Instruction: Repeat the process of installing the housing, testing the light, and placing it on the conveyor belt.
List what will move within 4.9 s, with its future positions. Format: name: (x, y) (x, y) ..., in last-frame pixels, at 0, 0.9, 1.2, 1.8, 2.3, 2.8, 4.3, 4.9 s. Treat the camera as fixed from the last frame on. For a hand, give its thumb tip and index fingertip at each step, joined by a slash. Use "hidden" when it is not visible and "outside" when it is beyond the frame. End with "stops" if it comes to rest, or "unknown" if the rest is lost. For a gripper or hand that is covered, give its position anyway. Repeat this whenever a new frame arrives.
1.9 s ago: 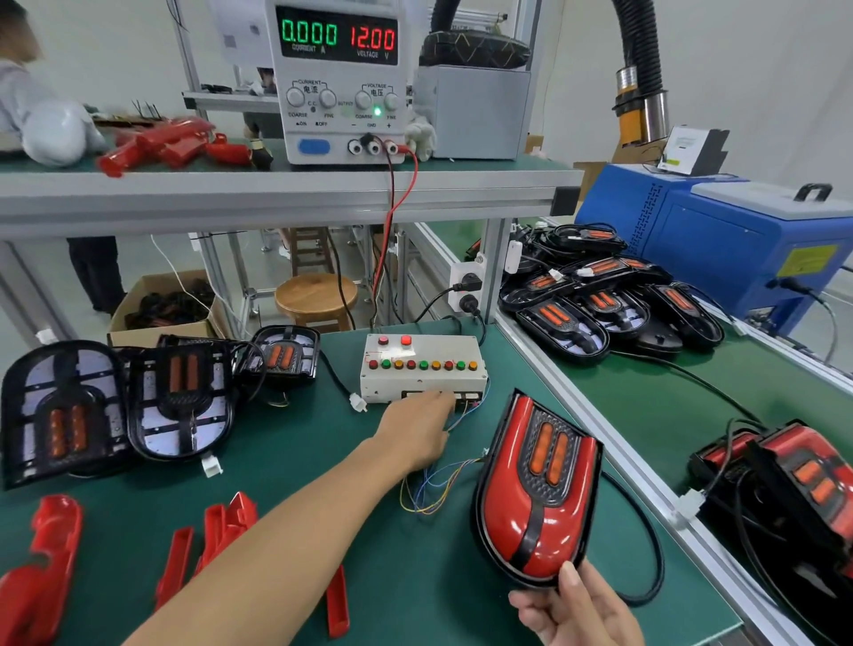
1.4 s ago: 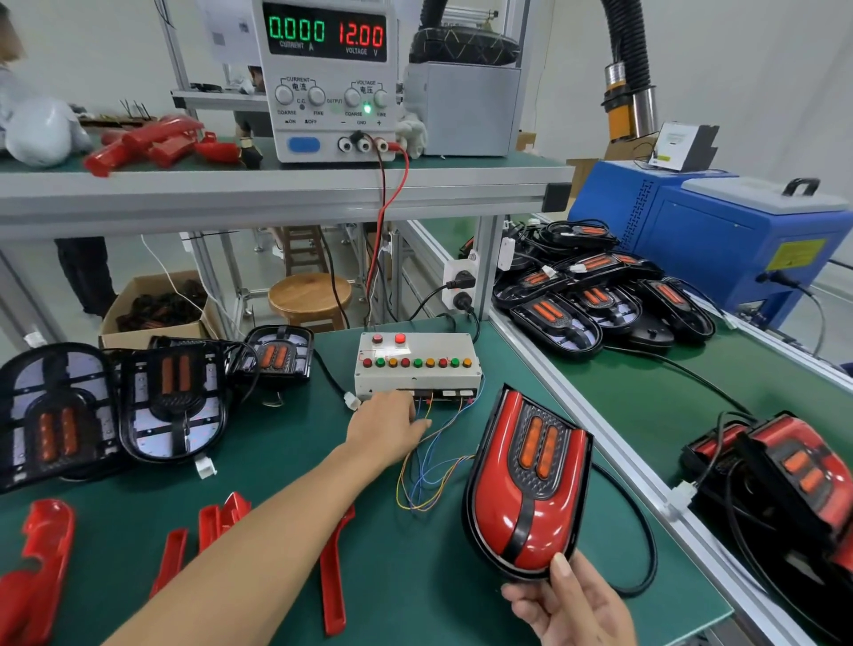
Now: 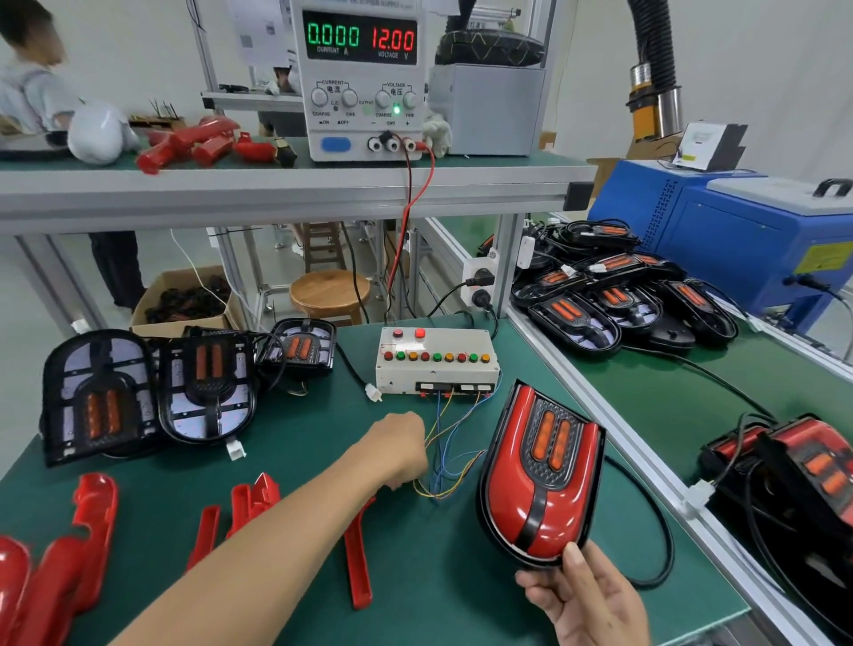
tail light with two red covers: (542, 477) (540, 476) (540, 475) (542, 476) (540, 477) (530, 484) (522, 481) (520, 479)
left hand: (399, 464)/(403, 465) (379, 446)/(397, 439) (377, 429)/(392, 422) (417, 451)/(441, 463) (428, 422)/(460, 416) (464, 391)/(475, 387) (472, 390)/(471, 376) (451, 422)/(476, 438)

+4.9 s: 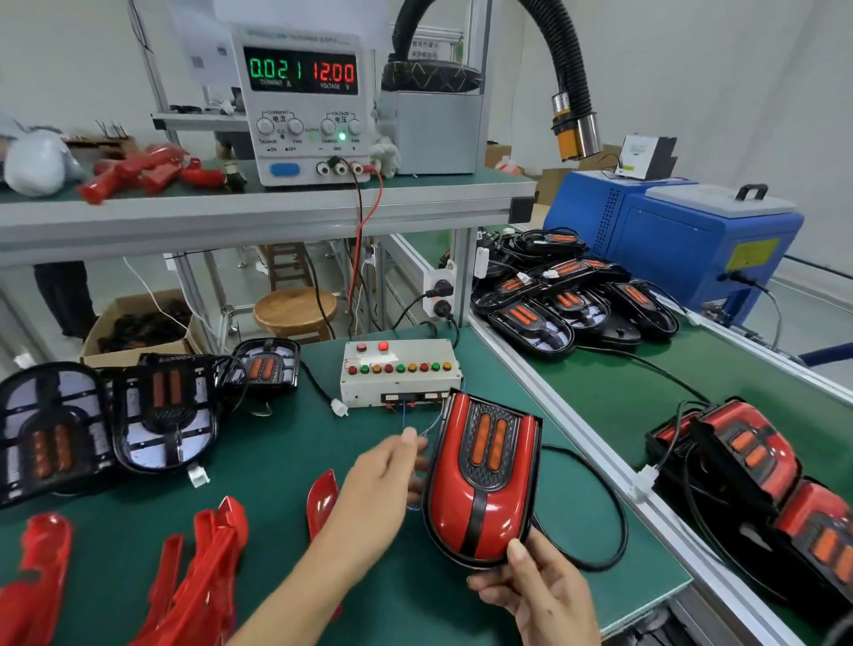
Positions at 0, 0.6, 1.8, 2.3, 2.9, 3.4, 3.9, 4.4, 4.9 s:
tail light with two red covers: (484, 480) (414, 552) (426, 588) (426, 588) (426, 588) (426, 588) (426, 591) (428, 586) (469, 544)
colored test wires with white connector: (418, 429) (418, 429) (459, 458) (470, 434) (471, 455) (440, 468) (425, 490) stops
left hand: (409, 429)/(435, 443) (338, 515)/(377, 520) (458, 446)/(451, 425) (482, 443)/(460, 427) (471, 462)/(466, 447) (449, 428)/(436, 433) (404, 492)/(368, 515) (396, 564)/(384, 613) (435, 545)/(452, 538)
right hand: (502, 554)/(488, 521) outside/(437, 634) (475, 450)/(467, 423) (477, 443)/(471, 429) (486, 469)/(493, 462) (513, 424)/(530, 425) (493, 529)/(518, 532) (510, 533)/(503, 524) (574, 468)/(571, 467)

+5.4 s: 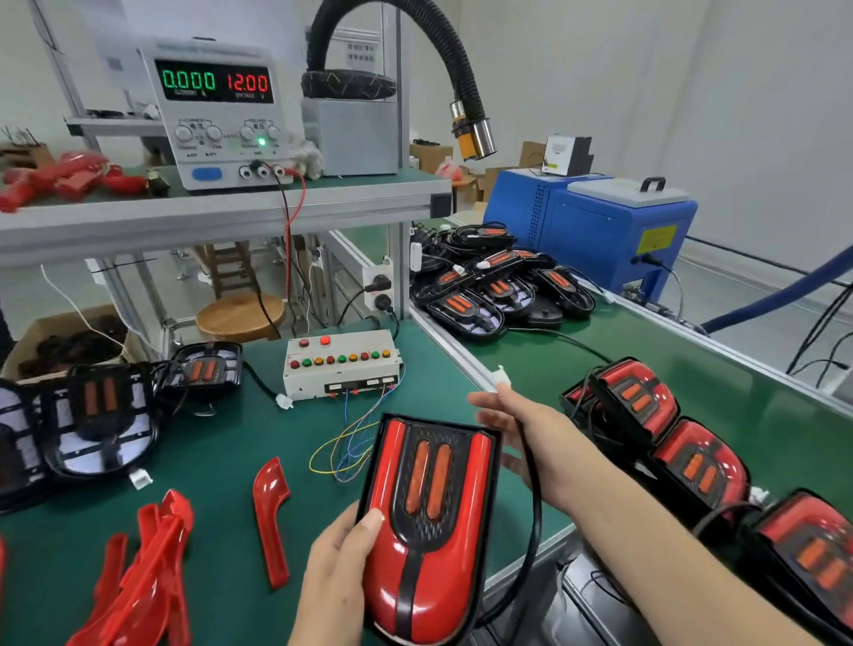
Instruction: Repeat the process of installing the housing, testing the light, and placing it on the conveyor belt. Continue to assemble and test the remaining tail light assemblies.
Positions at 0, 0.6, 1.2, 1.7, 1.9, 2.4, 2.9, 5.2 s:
tail light with two red covers: (426, 525) (417, 514) (434, 534) (408, 541) (404, 527) (494, 574) (645, 419) hidden
left hand: (388, 514)/(405, 490) (362, 497)/(379, 487) (392, 511)/(413, 481) (405, 516)/(404, 474) (412, 486)/(407, 461) (558, 518)/(561, 484) (570, 380)/(573, 375) unknown
right hand: (496, 385)/(466, 403) (449, 383)/(422, 391) (365, 465)/(347, 472) (400, 480)/(403, 498) (404, 456)/(403, 489) (540, 562)/(513, 535) (682, 428)/(659, 427) unknown

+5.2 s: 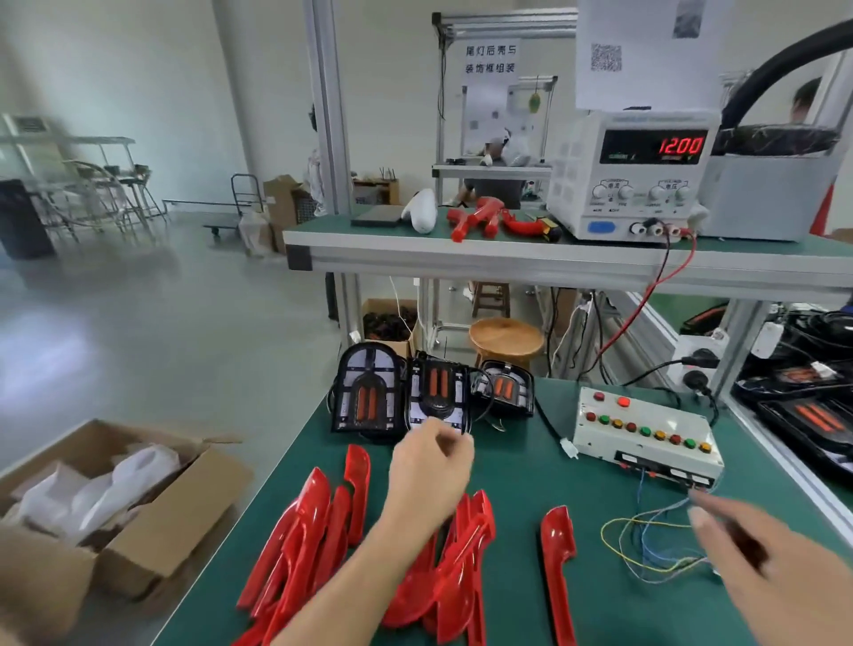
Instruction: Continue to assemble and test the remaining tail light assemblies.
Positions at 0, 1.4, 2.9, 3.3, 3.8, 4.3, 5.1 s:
black tail light assembly with white panels: (439, 396) (543, 364) outside outside outside (631, 639) (635, 638)
curved red plastic cover: (557, 566) (557, 566) (557, 566) (557, 566) (552, 599) (618, 461) (605, 563)

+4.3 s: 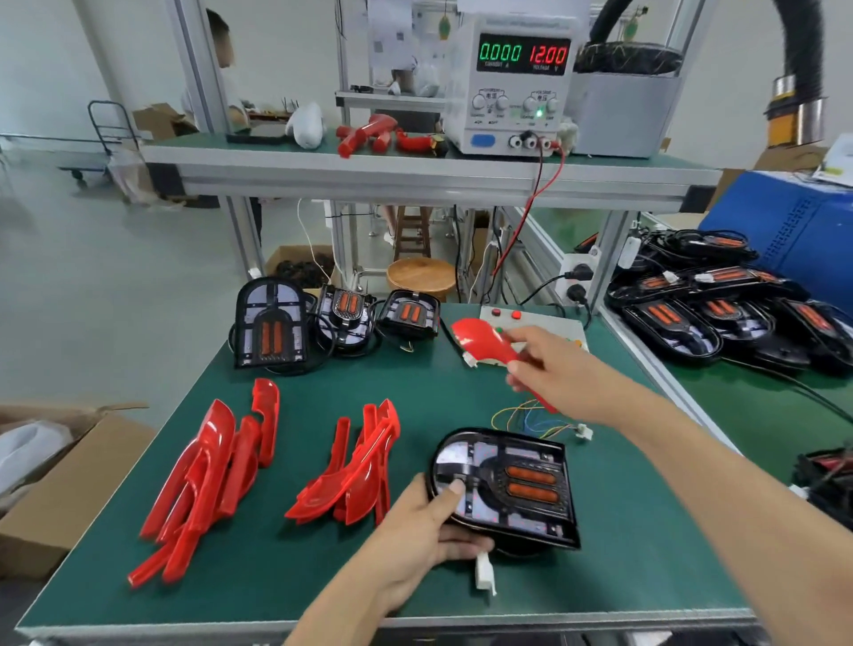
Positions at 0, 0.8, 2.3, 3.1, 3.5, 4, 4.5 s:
curved red plastic cover: (498, 354) (489, 438) (489, 454) stops
left hand: (464, 488)/(467, 489) (463, 467)/(465, 456) (448, 449)/(463, 454) (464, 450)/(463, 449) (464, 450)/(465, 451) (455, 447)/(467, 451) (457, 441)/(465, 446)
right hand: (510, 365)/(496, 348) (510, 442)/(495, 420) (554, 463)/(540, 441) stops

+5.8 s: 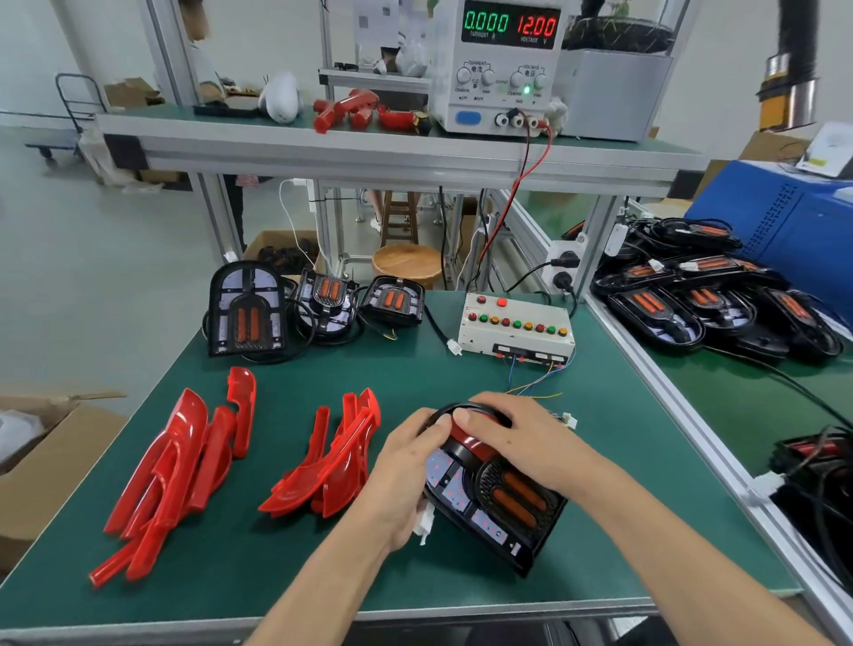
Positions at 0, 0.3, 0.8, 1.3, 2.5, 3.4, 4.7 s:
black tail light assembly with white panels: (493, 487) (491, 487) (486, 480) (477, 481) (483, 491) (492, 483) (492, 483)
curved red plastic cover: (477, 442) (477, 441) (494, 436) (484, 436) (497, 452) (502, 460) (502, 460)
curved red plastic cover: (177, 466) (177, 466) (177, 466) (177, 466) (177, 466) (176, 468) (416, 441)
left hand: (451, 420)/(464, 424) (448, 417)/(463, 423) (464, 415)/(459, 418) (465, 431)/(451, 423) (415, 387)/(430, 410) (183, 412)/(160, 437) (390, 384)/(379, 385)
right hand: (454, 410)/(459, 431) (457, 409)/(462, 428) (506, 418)/(490, 428) (531, 471)/(520, 466) (528, 492)/(536, 534) (588, 444)/(571, 453) (416, 492)/(433, 472)

